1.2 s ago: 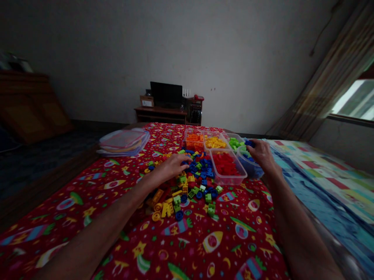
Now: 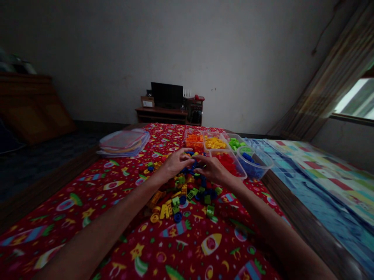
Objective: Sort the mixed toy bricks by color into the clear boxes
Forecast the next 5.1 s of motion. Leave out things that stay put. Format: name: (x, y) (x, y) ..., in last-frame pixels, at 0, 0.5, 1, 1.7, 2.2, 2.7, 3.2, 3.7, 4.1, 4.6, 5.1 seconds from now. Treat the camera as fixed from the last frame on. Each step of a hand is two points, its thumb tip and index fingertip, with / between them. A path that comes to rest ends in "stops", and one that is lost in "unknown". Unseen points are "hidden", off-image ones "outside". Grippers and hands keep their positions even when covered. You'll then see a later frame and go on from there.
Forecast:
blue toy brick: (195, 157) (251, 143) hidden hidden hidden hidden hidden hidden hidden hidden hidden
green toy brick: hidden hidden (166, 170) (185, 164) (206, 154) (253, 137) hidden hidden hidden hidden hidden
left hand: (196, 161)/(195, 151) (168, 156)/(170, 153) (163, 177)/(168, 169) (186, 165)/(188, 161) (167, 166)/(166, 165) (168, 163)/(169, 165) (175, 161)/(177, 156) (176, 164)/(176, 156) (169, 163)/(172, 163) (168, 158)/(169, 159) (172, 159)/(172, 160)
right hand: (196, 169)/(191, 159) (246, 145)/(247, 140) unknown

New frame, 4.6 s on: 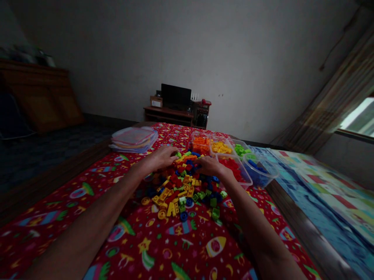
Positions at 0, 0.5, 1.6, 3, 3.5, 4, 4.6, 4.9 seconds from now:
long orange toy brick: (191, 158) (191, 158) (191, 158) (191, 158) (191, 158) (194, 158) (199, 150) hidden
left hand: (177, 157)/(178, 158) (180, 159)/(180, 160) (178, 161)/(179, 163) (182, 154)/(182, 156) (169, 150)/(171, 148) (180, 159)/(181, 162) (164, 155)/(164, 157) (166, 155)/(166, 153)
right hand: (196, 170)/(192, 166) (199, 167)/(194, 165) (183, 175)/(185, 170) (239, 135)/(239, 131) (204, 154)/(200, 153) (199, 160)/(194, 154) (198, 151)/(198, 151) (207, 133)/(208, 137)

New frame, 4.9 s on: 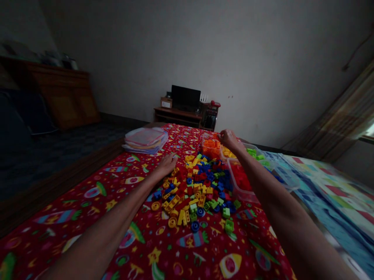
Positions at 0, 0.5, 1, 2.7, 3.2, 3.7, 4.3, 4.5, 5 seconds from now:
pile of mixed toy bricks: (195, 191) (194, 194) (193, 195) (195, 199) stops
yellow toy brick: hidden hidden hidden (206, 167) (205, 167) (206, 169) (235, 139) hidden hidden
left hand: (176, 158)/(177, 155) (181, 155)/(181, 152) (184, 159)/(185, 166) (205, 163)/(202, 154) (200, 163)/(200, 161) (190, 175)/(194, 173) (191, 174)/(193, 174) (191, 174)/(195, 174) (200, 167)/(200, 162)
right hand: (219, 136)/(220, 141) (188, 157)/(189, 157) (192, 164)/(196, 166) (202, 171)/(197, 165) (208, 169)/(203, 168) (209, 175)/(203, 170) (232, 139)/(232, 136) (219, 154)/(216, 153) (200, 173)/(197, 165)

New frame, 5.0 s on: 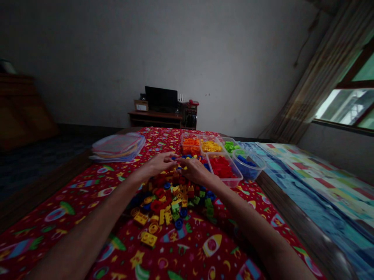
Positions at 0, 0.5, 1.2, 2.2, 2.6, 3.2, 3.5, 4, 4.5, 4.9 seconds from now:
yellow toy brick: (182, 167) (187, 163) (185, 165) (205, 137) hidden hidden hidden hidden hidden hidden
blue toy brick: hidden hidden hidden hidden hidden hidden (171, 163) (174, 160) (179, 158) (219, 143)
left hand: (178, 165)/(179, 161) (171, 175)/(172, 175) (183, 166)/(180, 166) (169, 175)/(168, 178) (176, 168)/(180, 164) (176, 170)/(178, 168) (175, 164)/(177, 164) (177, 166)/(178, 156) (184, 160)/(183, 156) (184, 173)/(186, 170)
right hand: (179, 172)/(175, 164) (188, 166)/(185, 163) (184, 169)/(179, 163) (203, 140)/(206, 141) (196, 159)/(194, 163) (194, 164)/(188, 162) (191, 170)/(188, 166) (185, 170)/(184, 165) (183, 168)/(180, 161) (217, 147)/(215, 142)

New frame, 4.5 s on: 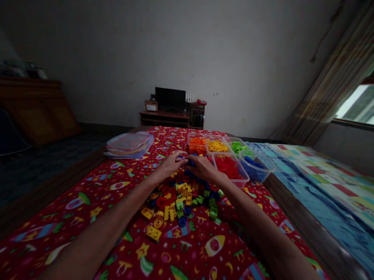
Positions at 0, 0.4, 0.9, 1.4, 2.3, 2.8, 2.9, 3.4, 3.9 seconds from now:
blue toy brick: (184, 157) (225, 143) hidden hidden hidden hidden hidden hidden hidden
small yellow toy brick: hidden hidden hidden hidden (190, 163) (189, 160) (189, 160) (226, 141) hidden
blue toy brick: hidden hidden hidden hidden (191, 167) (194, 166) (194, 166) (231, 143) hidden
left hand: (189, 159)/(188, 155) (189, 172)/(191, 169) (186, 173)/(187, 171) (186, 168)/(188, 162) (190, 166)/(189, 155) (191, 167)/(193, 156) (192, 167)/(194, 157) (191, 160)/(193, 156) (216, 264)/(232, 247)
right hand: (188, 167)/(185, 160) (223, 147)/(221, 142) (231, 146)/(228, 143) (195, 173)/(189, 173) (195, 169)/(185, 163) (198, 169)/(191, 167) (198, 169)/(189, 167) (233, 147)/(226, 142) (246, 143)/(242, 140)

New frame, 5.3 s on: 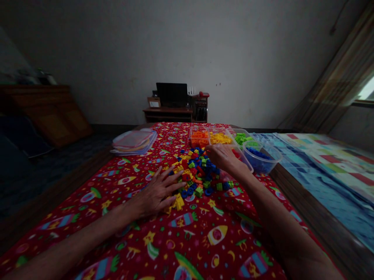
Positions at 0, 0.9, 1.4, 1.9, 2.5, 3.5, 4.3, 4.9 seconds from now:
pile of mixed toy bricks: (188, 177) (183, 174) (182, 171) (188, 174) (188, 173) (186, 167) (183, 172) (183, 172)
left hand: (174, 198)/(186, 185) (230, 205)/(238, 202) (205, 187)/(212, 184) (180, 189)/(190, 176) (188, 176)/(193, 164) (196, 178)/(202, 173) (179, 160)/(185, 158) (178, 159)/(184, 154)
right hand: (212, 152)/(210, 157) (216, 148)/(215, 151) (215, 150)/(213, 152) (212, 155)/(208, 157) (204, 163)/(197, 162) (211, 154)/(206, 155) (204, 160)/(206, 163) (197, 168)/(201, 165)

